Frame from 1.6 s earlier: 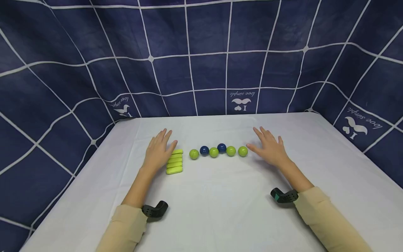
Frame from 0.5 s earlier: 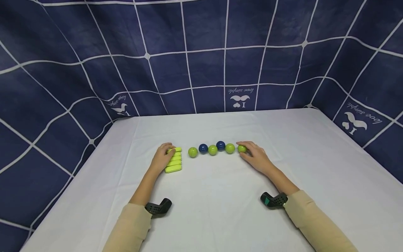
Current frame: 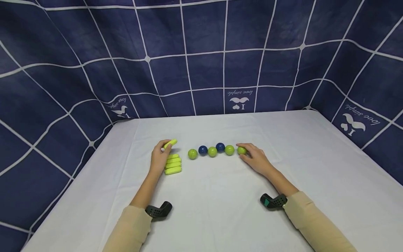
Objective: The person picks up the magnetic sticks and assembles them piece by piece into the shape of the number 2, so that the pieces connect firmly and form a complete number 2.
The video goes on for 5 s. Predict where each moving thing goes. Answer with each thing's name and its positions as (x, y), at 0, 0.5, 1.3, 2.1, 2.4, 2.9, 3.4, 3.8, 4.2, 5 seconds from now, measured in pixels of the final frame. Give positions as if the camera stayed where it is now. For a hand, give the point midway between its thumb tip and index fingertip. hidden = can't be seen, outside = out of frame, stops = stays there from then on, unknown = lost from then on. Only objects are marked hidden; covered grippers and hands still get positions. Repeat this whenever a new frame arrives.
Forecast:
lime green magnetic stick: (170, 143) (206, 155) (210, 163) (211, 165) (211, 165) (211, 165) (216, 163) stops
green ball: (242, 150) (242, 150) (230, 162) (223, 163) (224, 163) (223, 163) (229, 160) stops
green ball: (193, 154) (193, 154) (193, 154) (193, 154) (193, 154) (194, 154) (201, 162) stops
left hand: (168, 143) (207, 156) (210, 165) (211, 166) (203, 157) (192, 154) (201, 163) (202, 165) (203, 165) (191, 155)
right hand: (237, 150) (237, 150) (225, 161) (219, 165) (220, 164) (220, 164) (224, 161) stops

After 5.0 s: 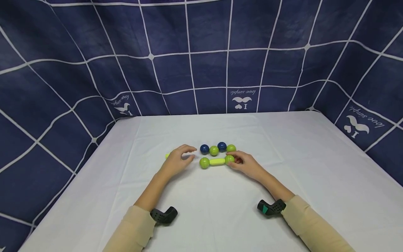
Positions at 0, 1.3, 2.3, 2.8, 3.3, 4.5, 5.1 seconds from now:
lime green magnetic stick: hidden (169, 144) (221, 169) (228, 174) (232, 173) stops
left hand: (193, 154) (168, 142) (220, 166) (228, 174) (232, 172) (223, 164) (204, 146)

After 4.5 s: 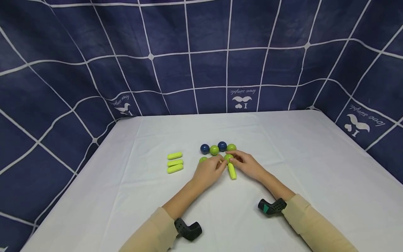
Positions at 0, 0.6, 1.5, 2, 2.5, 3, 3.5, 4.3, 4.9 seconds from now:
dark blue ball: (205, 149) (204, 149) (201, 146) (221, 172) (228, 183) (232, 182) stops
left hand: (223, 164) (205, 145) (201, 145) (222, 172) (227, 187) (230, 186) (233, 185) (186, 149) (175, 155)

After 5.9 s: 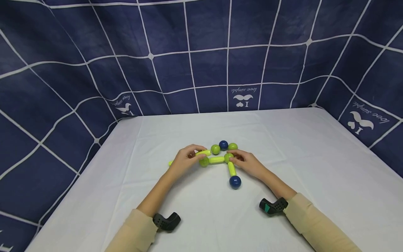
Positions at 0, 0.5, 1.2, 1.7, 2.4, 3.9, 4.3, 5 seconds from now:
lime green magnetic stick: (232, 169) (232, 169) (232, 169) (232, 169) (232, 169) (232, 169) (231, 165) (231, 160)
lime green magnetic stick: (203, 153) (217, 182) (221, 184) (222, 184) (221, 183) (220, 184) (221, 181) (221, 174)
green ball: (215, 149) (215, 149) (215, 149) (215, 149) (215, 149) (210, 154) (205, 170) (205, 173)
dark blue ball: (235, 181) (235, 181) (235, 181) (235, 181) (235, 182) (234, 181) (235, 178) (234, 173)
left hand: (204, 154) (218, 185) (221, 189) (223, 188) (221, 188) (210, 153) (206, 170) (204, 174)
right hand: (226, 157) (227, 157) (227, 157) (227, 156) (228, 182) (229, 184) (229, 181) (229, 175)

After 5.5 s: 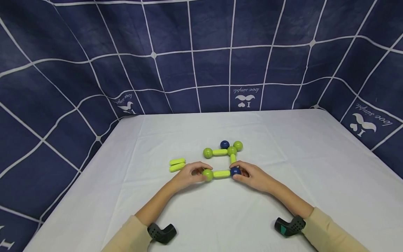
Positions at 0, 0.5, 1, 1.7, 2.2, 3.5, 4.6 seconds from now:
lime green magnetic stick: (178, 161) (178, 161) (177, 161) (177, 160) (181, 154) (204, 187) (208, 187)
left hand: (207, 175) (207, 175) (185, 157) (176, 159) (181, 151) (201, 176) (207, 173)

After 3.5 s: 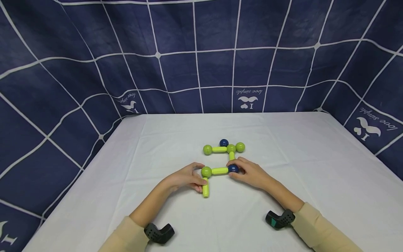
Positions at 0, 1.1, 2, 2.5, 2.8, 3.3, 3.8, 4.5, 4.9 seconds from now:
green ball: (240, 147) (240, 147) (240, 147) (243, 146) (244, 152) (226, 181) (214, 203) (210, 200) (210, 199)
left hand: (203, 177) (209, 174) stops
right hand: (226, 172) (227, 172) (229, 168) (240, 148) (240, 151) (221, 182) (210, 208) (206, 197) (230, 166)

